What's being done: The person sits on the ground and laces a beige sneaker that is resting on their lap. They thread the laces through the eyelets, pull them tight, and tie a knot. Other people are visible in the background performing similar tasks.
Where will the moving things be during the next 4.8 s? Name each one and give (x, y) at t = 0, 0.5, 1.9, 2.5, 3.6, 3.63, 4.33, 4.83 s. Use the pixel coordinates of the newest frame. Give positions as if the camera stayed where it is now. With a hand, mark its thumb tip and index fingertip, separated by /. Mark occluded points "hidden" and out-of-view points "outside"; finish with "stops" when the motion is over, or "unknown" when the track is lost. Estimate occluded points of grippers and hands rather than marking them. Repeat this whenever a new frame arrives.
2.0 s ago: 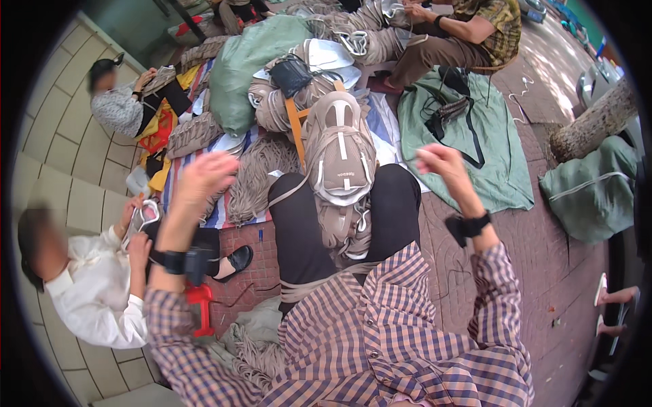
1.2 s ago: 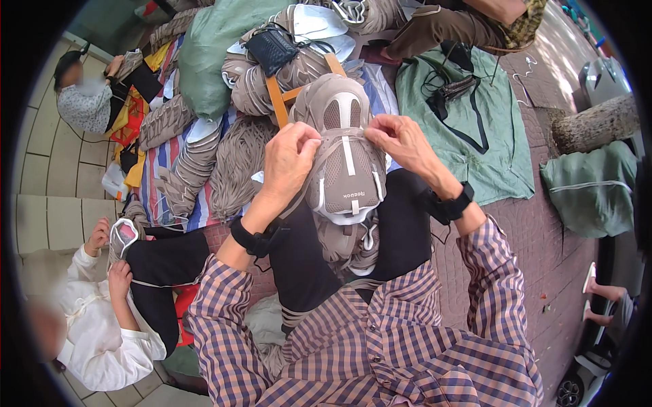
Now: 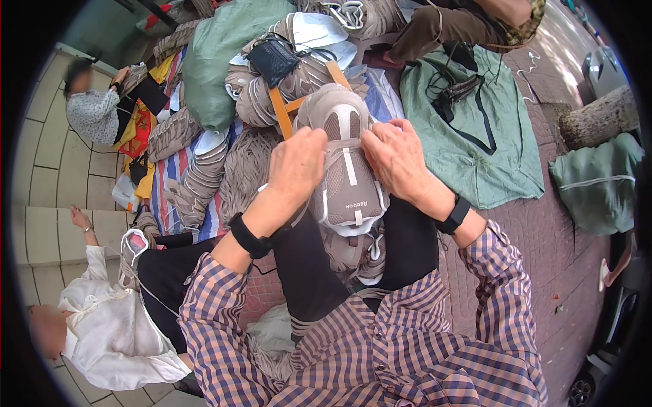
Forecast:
left hand: (321, 151)/(319, 148) (331, 150)/(330, 137) (323, 176)/(315, 143) (311, 166)/(311, 144) (320, 162)/(322, 151) (320, 162)/(321, 151) (341, 180)/(352, 165) (349, 174)/(353, 164)
right hand: (371, 149)/(369, 146) (377, 142)/(382, 145) (368, 152)/(366, 137) (346, 200)/(339, 155) (331, 167)/(334, 157) (330, 165)/(333, 157) (366, 170)/(362, 135) (375, 155)/(365, 138)

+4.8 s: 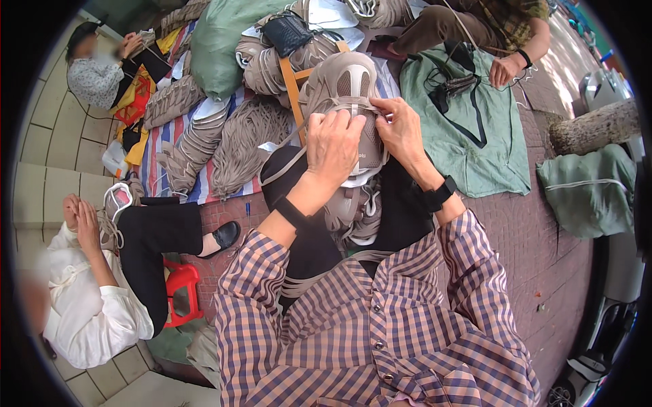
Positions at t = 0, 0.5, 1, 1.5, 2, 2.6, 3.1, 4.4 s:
beige shoelace: (352, 105) (352, 106) (359, 106) (355, 106) (363, 105) (386, 99) (379, 105) (366, 113)
left hand: (356, 130)/(362, 121) (366, 137)/(360, 138) (326, 157)/(340, 148) (324, 172)/(336, 160) (353, 129)/(359, 108) (386, 80)/(388, 88) (372, 113)/(375, 106) (337, 354)/(337, 348)
right hand: (380, 119)/(372, 103) (382, 126)/(371, 109) (372, 135)/(367, 131) (354, 150)/(341, 138) (370, 117)/(368, 117) (401, 98)/(397, 75) (391, 105)/(384, 95) (391, 121)/(393, 118)

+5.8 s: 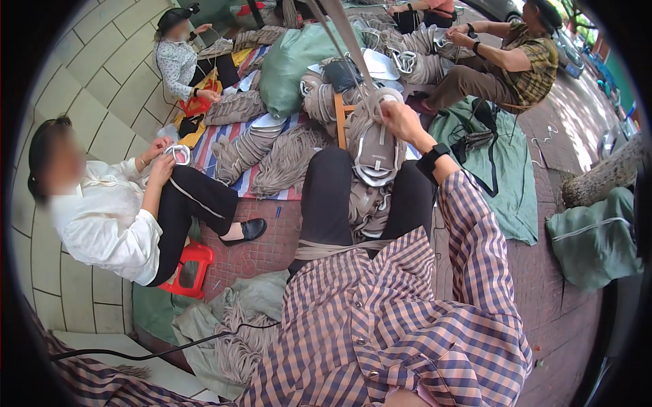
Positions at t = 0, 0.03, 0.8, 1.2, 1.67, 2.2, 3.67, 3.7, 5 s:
beige shoelace: (375, 110) (376, 109) (382, 117) (364, 130) (373, 120) (380, 117) (383, 137) stops
left hand: (73, 92)/(67, 91) (109, 104)/(104, 102) (292, 213)/(294, 210) (261, 216)/(262, 212) (207, 212)/(207, 205) (145, 161)/(144, 151) (356, 141)/(355, 139) (353, 142)/(353, 141) (345, 133)/(348, 133)
right hand: (383, 118)/(381, 113) (383, 118)/(382, 113) (383, 110)/(390, 112) (369, 120)/(375, 122) (372, 112)/(374, 112) (395, 96)/(395, 103) (437, 171)/(431, 162) (442, 172)/(435, 163) (414, 138)/(412, 139)

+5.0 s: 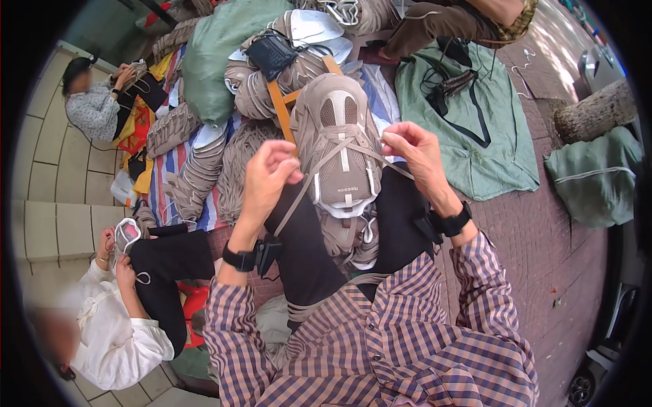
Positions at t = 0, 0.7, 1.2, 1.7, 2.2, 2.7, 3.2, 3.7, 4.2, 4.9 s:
left hand: (292, 158)/(296, 155) (324, 138)/(330, 131) (320, 156)/(318, 138) (322, 161)/(325, 151) (329, 167)/(329, 159) (364, 162)/(356, 154) (383, 317)/(377, 318) (318, 356)/(315, 351) (329, 136)/(329, 122) (380, 212)/(375, 201)
right hand: (388, 136)/(385, 136) (365, 138)/(369, 135) (367, 160)/(371, 131) (370, 158)/(369, 133) (375, 159)/(370, 136) (378, 155)/(370, 138) (389, 242)/(384, 224) (491, 277)/(483, 285) (525, 268)/(514, 275) (367, 156)/(376, 152)

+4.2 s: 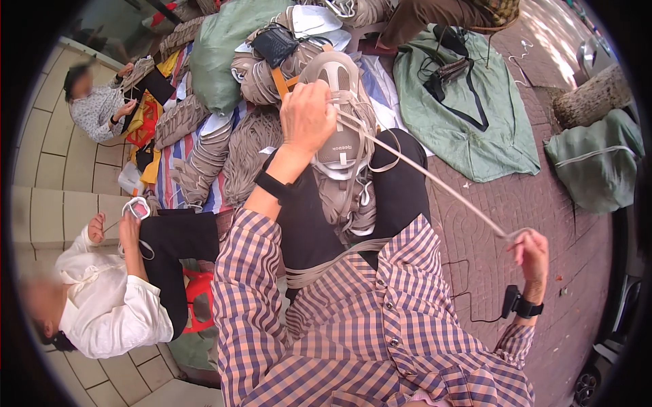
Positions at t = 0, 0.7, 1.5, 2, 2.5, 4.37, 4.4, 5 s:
left hand: (326, 105)/(325, 91) (376, 175)/(372, 167) (183, 262)/(186, 260) (308, 145)/(305, 131) (191, 224)/(193, 227) (323, 132)/(313, 111) (322, 134)/(312, 112) (309, 132)/(321, 119)
right hand: (528, 234)/(518, 242) (361, 121)/(370, 119) (371, 117)/(384, 125) (414, 137)/(406, 141) (544, 196)/(546, 187) (360, 139)/(372, 109) (361, 139)/(371, 109) (380, 129)/(366, 111)

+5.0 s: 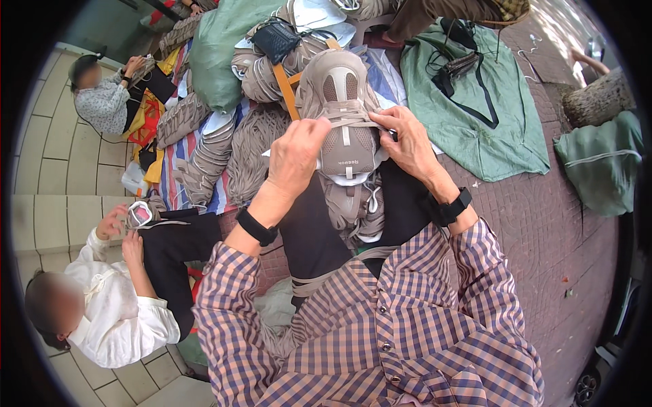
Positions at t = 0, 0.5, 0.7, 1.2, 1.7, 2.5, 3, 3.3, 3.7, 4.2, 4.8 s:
beige shoelace: (344, 114) (343, 119) (345, 116) (341, 122) (343, 135) (345, 118) (348, 116) (347, 124) (349, 121) (343, 122) (347, 116)
left hand: (312, 138)/(324, 125) (347, 174)/(351, 164) (366, 151)/(361, 136) (367, 148)/(361, 151) (271, 386)/(271, 385) (303, 144)/(309, 130) (320, 106)/(319, 100) (321, 156)/(316, 150) (343, 216)/(351, 210) (214, 213)/(217, 211) (326, 114)/(326, 95)
right hand: (387, 134)/(373, 114) (384, 138)/(374, 116) (384, 136)/(373, 115) (392, 153)/(389, 139) (430, 267)/(427, 266) (392, 138)/(387, 132) (374, 158)/(386, 161) (429, 180)/(428, 183) (391, 132)/(393, 126) (370, 113)/(365, 102) (369, 113)/(373, 105)

